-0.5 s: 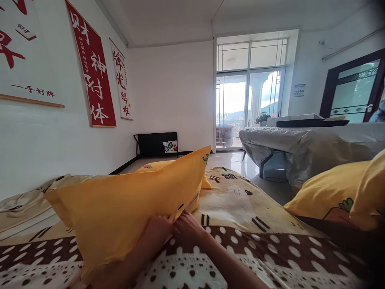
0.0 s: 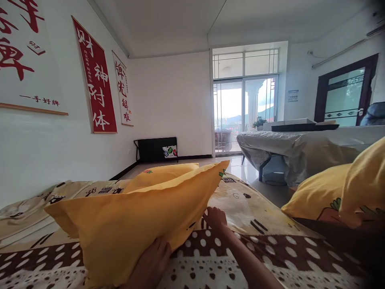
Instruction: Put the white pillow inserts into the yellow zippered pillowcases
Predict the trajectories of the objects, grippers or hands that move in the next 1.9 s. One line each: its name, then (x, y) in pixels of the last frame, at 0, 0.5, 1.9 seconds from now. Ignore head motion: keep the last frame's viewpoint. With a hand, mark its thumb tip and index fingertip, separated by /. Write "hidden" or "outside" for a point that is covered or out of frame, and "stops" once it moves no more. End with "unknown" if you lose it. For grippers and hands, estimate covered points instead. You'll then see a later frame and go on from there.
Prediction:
yellow zippered pillowcase: (135, 221) (139, 214) (197, 243)
left hand: (163, 255)/(168, 249) (115, 261)/(123, 252) (144, 203)/(138, 208)
right hand: (203, 211)/(207, 213) (202, 196)/(204, 198) (250, 195)/(246, 202)

